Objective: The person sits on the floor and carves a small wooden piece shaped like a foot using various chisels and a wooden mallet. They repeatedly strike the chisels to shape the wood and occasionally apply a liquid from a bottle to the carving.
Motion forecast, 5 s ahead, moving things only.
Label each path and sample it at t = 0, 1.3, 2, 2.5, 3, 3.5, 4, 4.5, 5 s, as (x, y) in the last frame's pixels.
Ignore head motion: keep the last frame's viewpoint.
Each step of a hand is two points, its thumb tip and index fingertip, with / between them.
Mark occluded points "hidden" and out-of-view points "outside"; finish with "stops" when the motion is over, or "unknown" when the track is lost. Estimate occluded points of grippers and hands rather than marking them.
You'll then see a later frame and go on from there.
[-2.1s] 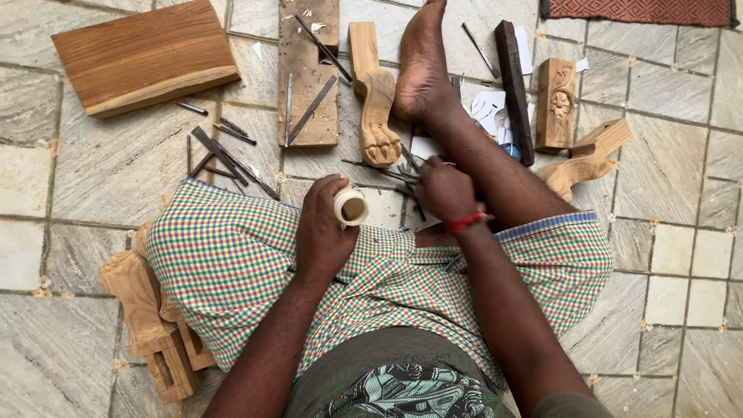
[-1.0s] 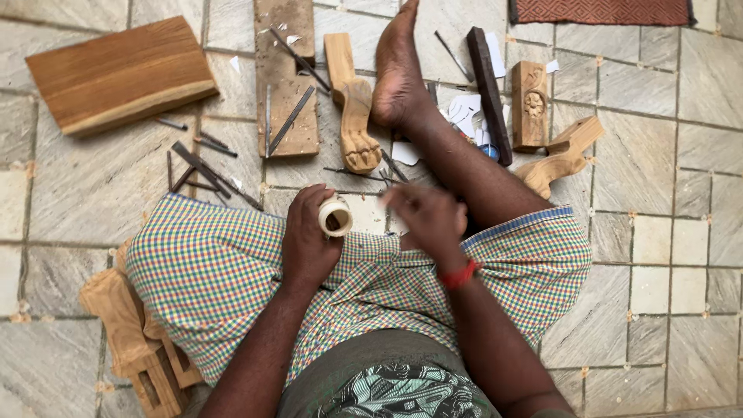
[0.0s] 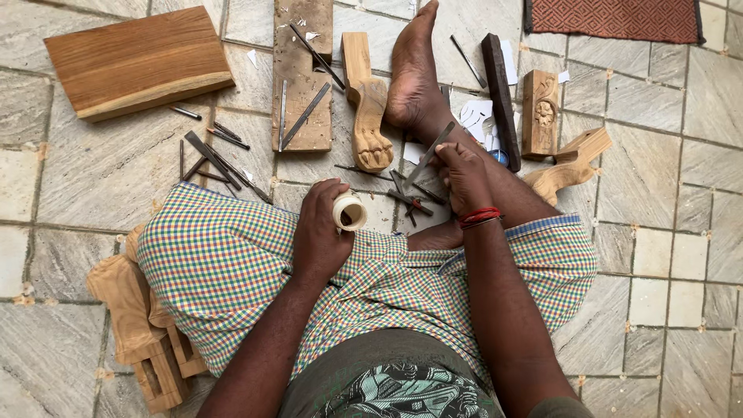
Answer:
flat shiny steel chisel: (427, 157) (316, 81) stops
thick dark metal chisel: (410, 202) (406, 202) (372, 240) hidden hidden hidden hidden hidden hidden
dark flared chisel: (402, 190) (402, 190) (402, 190) (402, 190) (402, 190) (409, 203) (387, 217) (387, 217) hidden
left hand: (354, 222)/(345, 185) (357, 224)/(342, 191) (358, 231)/(353, 199) (359, 229)/(354, 199) (358, 227)/(352, 195) (359, 223)/(350, 191) stops
right hand: (441, 146)/(439, 151) (405, 208)/(411, 202) (375, 257)/(379, 247) (383, 247)/(380, 238) (433, 205)/(434, 200) (403, 196)/(408, 194) (381, 216)/(386, 211) (382, 215)/(389, 217) (433, 187)/(433, 178)

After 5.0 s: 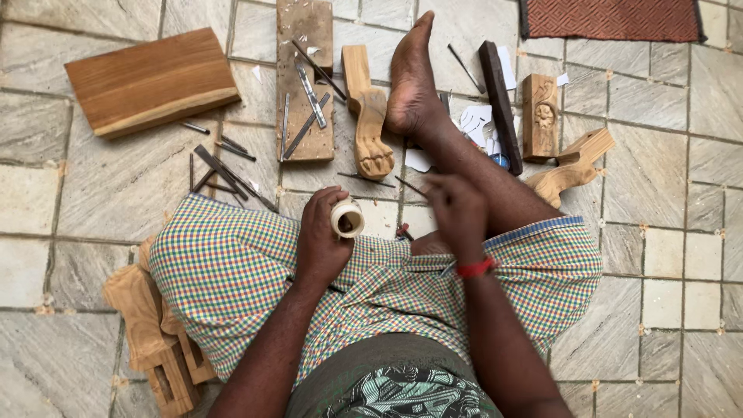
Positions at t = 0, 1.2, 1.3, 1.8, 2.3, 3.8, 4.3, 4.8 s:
thin narrow chisel: (367, 179) (367, 179) (367, 179) (367, 187) (322, 142) (328, 123) stops
left hand: (354, 228)/(343, 194) (352, 227)/(341, 196) (349, 224)/(335, 194) (347, 223)/(330, 194) (342, 226)/(327, 193) (345, 230)/(328, 197) (341, 228)/(322, 195) (342, 230)/(322, 198)
right hand: (426, 189)/(426, 181) (385, 210)/(383, 197) (396, 198)/(394, 188) (390, 202)/(396, 197) (333, 151)/(331, 158) (352, 176)/(359, 176) (355, 174)/(360, 172) (363, 182)/(365, 180)

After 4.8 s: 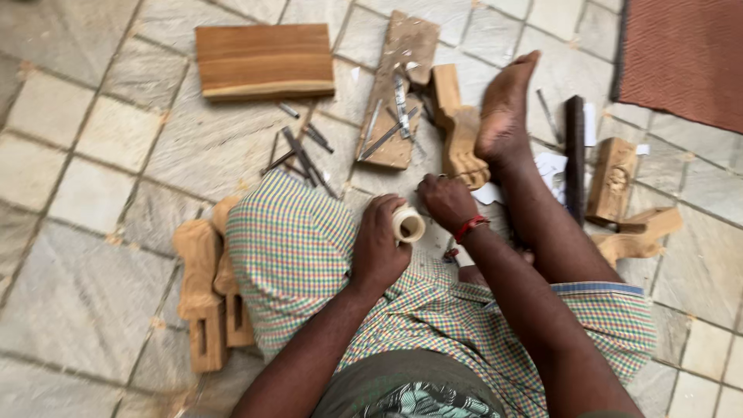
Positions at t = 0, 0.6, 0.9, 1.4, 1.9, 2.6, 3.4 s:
cream plastic bottle: (406, 224) (407, 218) (400, 213) (225, 133) (216, 163) (174, 157) (178, 145)
small red-handled tool: (450, 254) (450, 254) (450, 254) (458, 251) (256, 157) hidden hidden
short steel gouge: (317, 139) (317, 139) (317, 139) (317, 139) (317, 139) (317, 139) (262, 119)
left hand: (406, 236)/(401, 200) (412, 231)/(400, 195) (410, 223)/(395, 185) (253, 143)/(196, 106) (236, 173)/(200, 144) (208, 166)/(141, 136) (248, 215)/(246, 205)
right hand: (427, 195)/(430, 193) (423, 227)/(424, 217) (466, 218)/(469, 208) (455, 260)/(462, 253) (262, 172)/(261, 146) (316, 160)/(322, 133) (272, 134)/(268, 127)

